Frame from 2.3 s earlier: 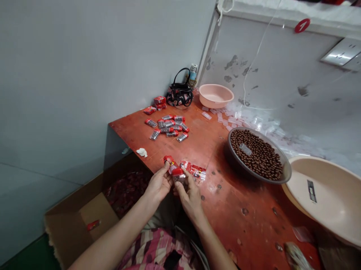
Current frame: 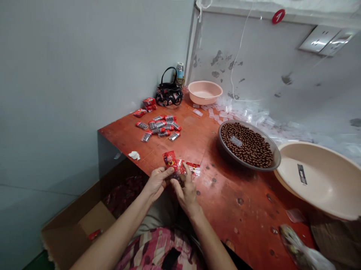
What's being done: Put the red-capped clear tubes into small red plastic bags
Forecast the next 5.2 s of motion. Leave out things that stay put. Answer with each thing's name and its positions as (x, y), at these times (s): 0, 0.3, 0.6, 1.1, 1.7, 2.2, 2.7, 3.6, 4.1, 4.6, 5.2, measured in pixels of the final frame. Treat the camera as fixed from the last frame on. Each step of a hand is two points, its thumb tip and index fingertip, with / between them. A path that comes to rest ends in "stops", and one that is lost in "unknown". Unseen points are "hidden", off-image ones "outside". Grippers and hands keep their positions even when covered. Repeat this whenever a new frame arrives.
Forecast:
small red plastic bag: (170, 160) (171, 160) (171, 161) (172, 162) (173, 164) (179, 163) (183, 162) (183, 164) (183, 164) (182, 164) (178, 164)
red-capped clear tube: (177, 175) (177, 175) (178, 176) (178, 175) (178, 180) (181, 179) stops
left hand: (174, 169)/(176, 169) (174, 170)/(180, 172) (174, 173)/(177, 175) (175, 171)/(178, 175) (174, 173)/(180, 175) (176, 172)/(178, 179) (176, 173)/(178, 170) (176, 172)/(179, 173) (176, 173)/(178, 175) (173, 176)/(175, 176) (177, 173)/(181, 178)
right hand: (175, 180)/(184, 164) (178, 178)/(187, 163) (178, 180)/(187, 164) (177, 180)/(187, 165) (183, 177)/(184, 170) (183, 182)/(178, 182) (186, 180)/(181, 182) (186, 181)/(181, 184) (187, 182)/(182, 183) (185, 181)/(181, 185) (184, 182)/(180, 186)

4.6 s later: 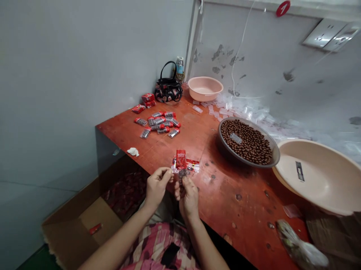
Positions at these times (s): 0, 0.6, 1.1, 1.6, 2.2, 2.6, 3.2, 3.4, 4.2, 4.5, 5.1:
small red plastic bag: (181, 160) (177, 160) (177, 163) (179, 164) (175, 165) (178, 168) (175, 168) (170, 166) (174, 172) (171, 174) (139, 172)
red-capped clear tube: (182, 175) (180, 175) (181, 176) (182, 177) (181, 178) (181, 179) (180, 180) (176, 179) (178, 178) (174, 179) (141, 175)
left hand: (172, 172)/(174, 172) (176, 169)/(180, 174) (180, 173)/(181, 179) (178, 171)/(182, 178) (180, 173)/(181, 174) (179, 174)/(183, 181) (178, 177)/(179, 183) (174, 173)/(178, 176) (177, 179)/(176, 186) (173, 177)/(174, 183) (140, 184)/(148, 182)
right hand: (184, 176)/(180, 181) (183, 178)/(179, 182) (184, 180)/(180, 181) (183, 182)/(180, 181) (182, 183)/(179, 181) (184, 183)/(180, 187) (181, 184)/(177, 186) (181, 185)/(176, 182) (180, 184)/(180, 184) (177, 186)/(179, 185) (177, 184)/(179, 182)

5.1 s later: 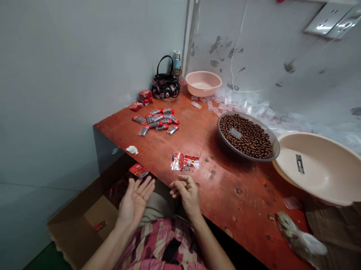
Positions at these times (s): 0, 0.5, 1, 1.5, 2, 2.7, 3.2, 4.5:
small red plastic bag: (178, 161) (178, 160) (178, 159) (158, 156) (148, 151) (163, 151) (166, 150) (175, 152)
red-capped clear tube: (173, 130) (173, 130) (173, 130) (169, 130) (168, 150) (173, 165) (175, 164) (180, 167)
left hand: (140, 181)/(147, 180) (178, 162)/(181, 156) (176, 165)/(175, 156) (160, 159)/(161, 163) (150, 154)/(151, 155) (164, 154)/(165, 156) (169, 155)/(170, 156) (178, 162)/(180, 164)
right hand: (176, 181)/(179, 178) (186, 178)/(184, 180) (181, 157)/(182, 152) (168, 127)/(173, 131) (170, 154)/(172, 155) (176, 172)/(178, 172) (176, 170)/(178, 170) (181, 172)/(182, 170)

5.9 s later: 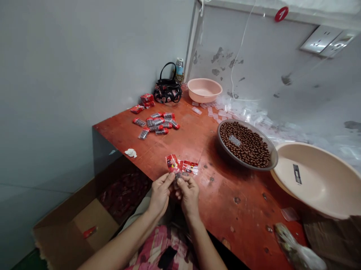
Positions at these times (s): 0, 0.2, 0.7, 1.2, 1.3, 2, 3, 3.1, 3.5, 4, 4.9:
left hand: (175, 175)/(179, 176) (172, 178)/(175, 176) (170, 177)/(172, 177) (170, 176)/(172, 178) (171, 175)/(172, 179) (172, 180)/(174, 181) (173, 177)/(181, 177) (174, 176)/(180, 176) (170, 171)/(176, 180) (178, 175)/(182, 180) (176, 177)/(175, 184)
right hand: (181, 180)/(180, 180) (182, 179)/(182, 180) (181, 181)/(180, 181) (180, 184)/(180, 183) (180, 184)/(181, 184) (183, 181)/(182, 180) (183, 180)/(179, 186) (183, 181)/(176, 187) (181, 185)/(175, 185) (183, 183)/(177, 188) (179, 185)/(175, 189)

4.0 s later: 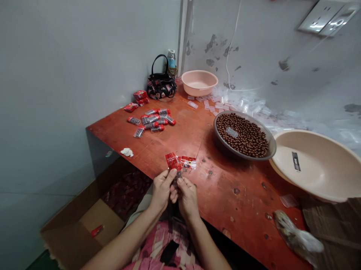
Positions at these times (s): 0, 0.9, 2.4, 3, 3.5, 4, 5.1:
small red plastic bag: (172, 162) (170, 165) (132, 180) hidden hidden hidden hidden
small red plastic bag: hidden (175, 162) (175, 162) (173, 162) (158, 160) (128, 117) (165, 142)
red-capped clear tube: (139, 132) (139, 132) (139, 132) (139, 132) (139, 132) hidden (165, 138)
pile of red-capped clear tubes: (155, 120) (155, 120) (155, 120) (155, 120) (155, 120) (148, 123) (186, 132)
left hand: (174, 172)/(179, 176) (172, 174)/(172, 181) (141, 191)/(146, 187) (173, 165)/(176, 161) (165, 162)/(167, 160) (134, 122)/(135, 128) (169, 146)/(170, 154)
right hand: (180, 179)/(175, 185) (176, 181)/(173, 185) (177, 180)/(175, 180) (184, 169)/(181, 168) (170, 156)/(171, 149) (144, 113)/(146, 107) (174, 144)/(175, 136)

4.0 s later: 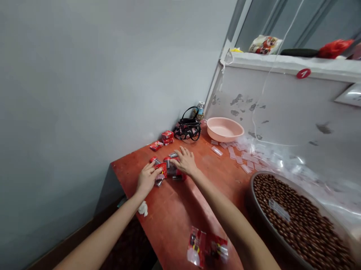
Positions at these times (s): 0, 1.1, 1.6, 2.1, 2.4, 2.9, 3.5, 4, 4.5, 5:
small red plastic bag: (161, 170) (210, 237) outside outside outside outside outside outside outside outside
red-capped clear tube: hidden (197, 205) (197, 212) (191, 208) (202, 215) outside outside outside outside outside
pile of red-capped clear tubes: (172, 167) (219, 196) (221, 204) stops
left hand: (161, 169)/(160, 175) (203, 223)/(201, 233) outside (171, 260)/(174, 260) (167, 246)/(169, 243) (187, 249)/(187, 249) (203, 262)/(202, 258) (208, 267)/(208, 269) (207, 267)/outside outside
right hand: (173, 160)/(175, 151) (211, 222)/(210, 206) (213, 251)/(209, 247) (190, 205)/(199, 203) (198, 220)/(200, 217) outside outside outside outside outside

